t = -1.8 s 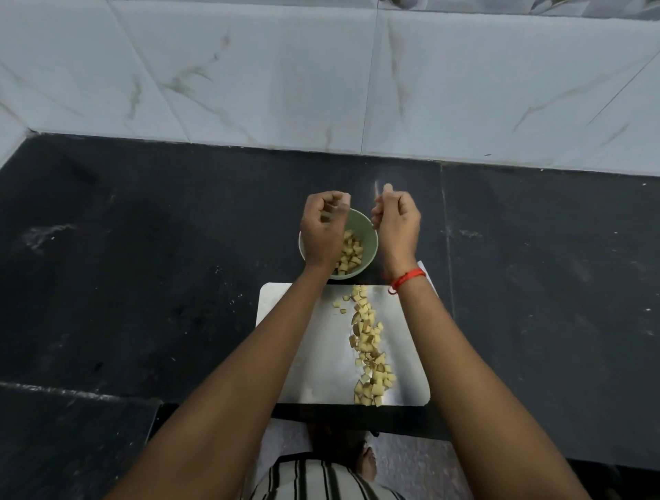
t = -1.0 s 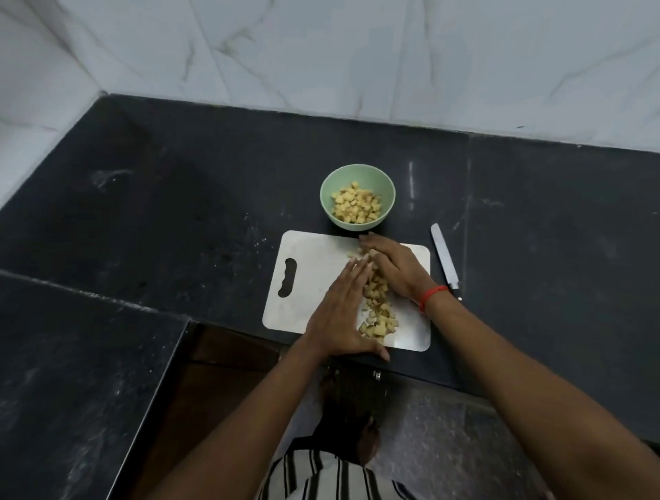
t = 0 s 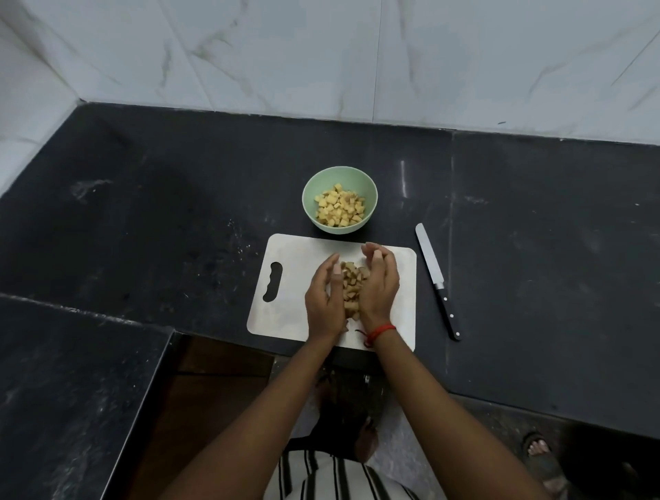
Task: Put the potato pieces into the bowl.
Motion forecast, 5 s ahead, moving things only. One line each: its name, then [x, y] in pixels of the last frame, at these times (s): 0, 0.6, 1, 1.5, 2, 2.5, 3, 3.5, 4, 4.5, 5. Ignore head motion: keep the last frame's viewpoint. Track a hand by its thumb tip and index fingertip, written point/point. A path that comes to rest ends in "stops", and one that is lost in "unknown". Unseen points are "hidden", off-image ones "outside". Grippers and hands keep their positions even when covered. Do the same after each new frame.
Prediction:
diced potato pieces: [353, 287] [358, 280] [358, 270] [353, 211] [342, 193] [346, 295] [342, 303] [329, 278] [332, 305] [337, 278] [336, 294]
left hand: [335, 268]/[337, 256] [350, 254]/[361, 257] [343, 233]/[362, 236] [336, 170]/[361, 183] [328, 151]/[343, 164] [327, 263]/[325, 264] [298, 258]/[309, 274] [303, 253]/[313, 258] [223, 254]/[251, 256] [231, 254]/[258, 266] [342, 341]/[320, 319]
right hand: [379, 256]/[366, 248] [371, 267]/[358, 256] [381, 252]/[359, 243] [375, 189]/[349, 190] [355, 160]/[348, 160] [351, 252]/[351, 245] [338, 288]/[340, 264] [317, 273]/[334, 260] [318, 283]/[321, 271] [266, 280]/[274, 275] [345, 266]/[330, 264]

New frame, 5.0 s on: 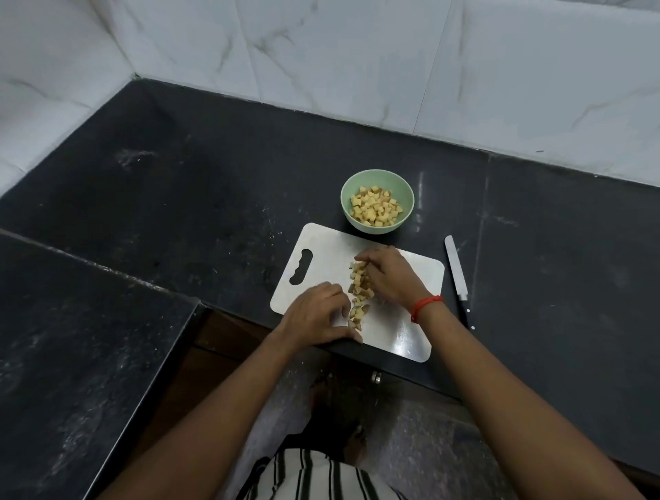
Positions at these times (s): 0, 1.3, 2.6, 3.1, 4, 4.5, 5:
diced potato pieces: [360, 292] [358, 291] [369, 294] [358, 290] [363, 286] [391, 220] [372, 206]
left hand: [363, 336]/[343, 313] [336, 239]/[320, 223] [340, 246]/[329, 230] stops
right hand: [373, 265]/[358, 262] [358, 253]/[366, 275] [389, 211]/[388, 197] [361, 307]/[359, 278] [366, 295]/[362, 292] [392, 222]/[391, 213] [404, 225]/[399, 211]

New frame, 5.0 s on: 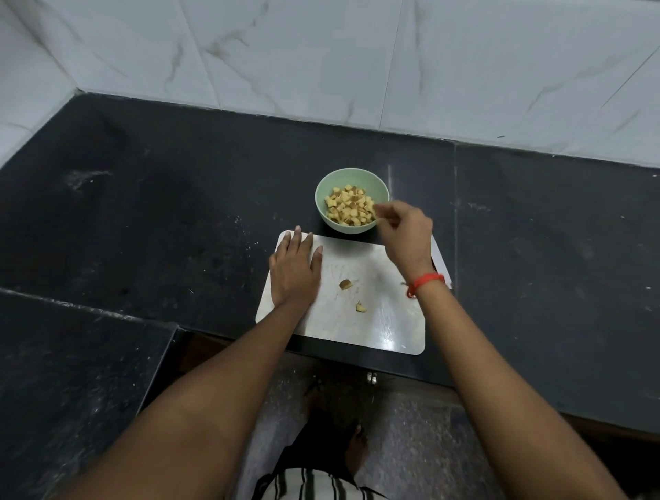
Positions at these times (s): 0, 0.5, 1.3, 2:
diced potato pieces: [350, 206] [351, 284] [349, 207] [349, 207]
right hand: [383, 221]/[377, 209] [361, 293]/[351, 278] [356, 285]/[347, 287] [362, 189]/[358, 186]

